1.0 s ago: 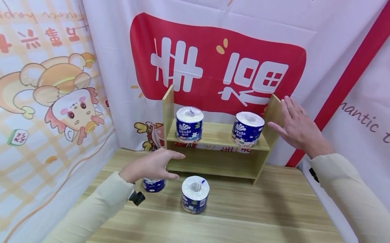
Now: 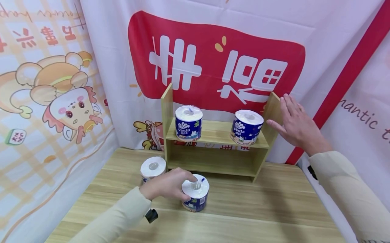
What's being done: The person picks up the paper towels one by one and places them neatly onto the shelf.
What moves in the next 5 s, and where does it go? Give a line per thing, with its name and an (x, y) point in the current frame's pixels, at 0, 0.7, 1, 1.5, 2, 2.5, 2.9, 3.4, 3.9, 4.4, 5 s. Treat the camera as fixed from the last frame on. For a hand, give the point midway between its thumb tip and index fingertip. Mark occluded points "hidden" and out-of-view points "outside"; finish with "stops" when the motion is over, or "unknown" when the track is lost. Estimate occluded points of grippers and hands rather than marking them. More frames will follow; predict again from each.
blue-wrapped paper roll: (196, 193) (195, 193) (195, 193) (195, 193) (195, 193) (195, 193) (196, 193) (196, 193) (196, 189) (196, 186) (198, 181)
left hand: (191, 189) (195, 193) (194, 194) (194, 196) (193, 197) (194, 197) (194, 196) (194, 195) (194, 191) (195, 188) (196, 183)

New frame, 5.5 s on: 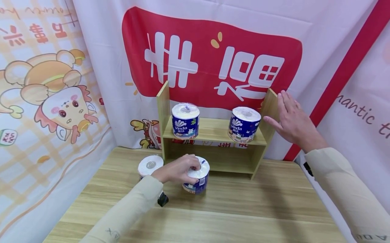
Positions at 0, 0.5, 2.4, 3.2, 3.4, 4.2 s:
blue-wrapped paper roll: (196, 175) (197, 171) (198, 158) stops
left hand: (194, 177) (195, 173) (198, 158) (198, 157) stops

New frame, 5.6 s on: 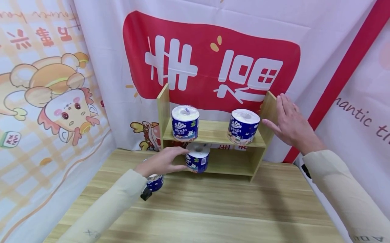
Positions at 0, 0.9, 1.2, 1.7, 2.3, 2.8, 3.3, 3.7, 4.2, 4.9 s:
left hand: (185, 160) (154, 169) (150, 172) (151, 172) (153, 173) stops

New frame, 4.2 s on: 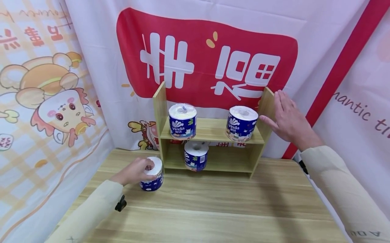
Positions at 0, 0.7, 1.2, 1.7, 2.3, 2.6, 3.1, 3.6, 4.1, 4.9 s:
blue-wrapped paper roll: (151, 174) (152, 175) (151, 176) (152, 178) (161, 180) (168, 181) (179, 182) (191, 184) (205, 187) (214, 181)
left hand: (153, 174) (152, 176) (152, 176) (154, 178) (163, 181) (170, 182) (181, 184) (191, 187) (203, 190) (214, 184)

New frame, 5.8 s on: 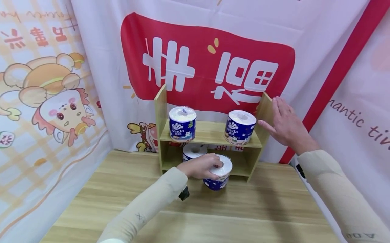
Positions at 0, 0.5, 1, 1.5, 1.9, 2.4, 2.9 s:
blue-wrapped paper roll: (217, 173) (217, 169) (218, 166) (219, 163) (218, 162) (218, 160) hidden
left hand: (216, 175) (216, 171) (217, 168) (217, 165) (215, 164) (216, 162) unknown

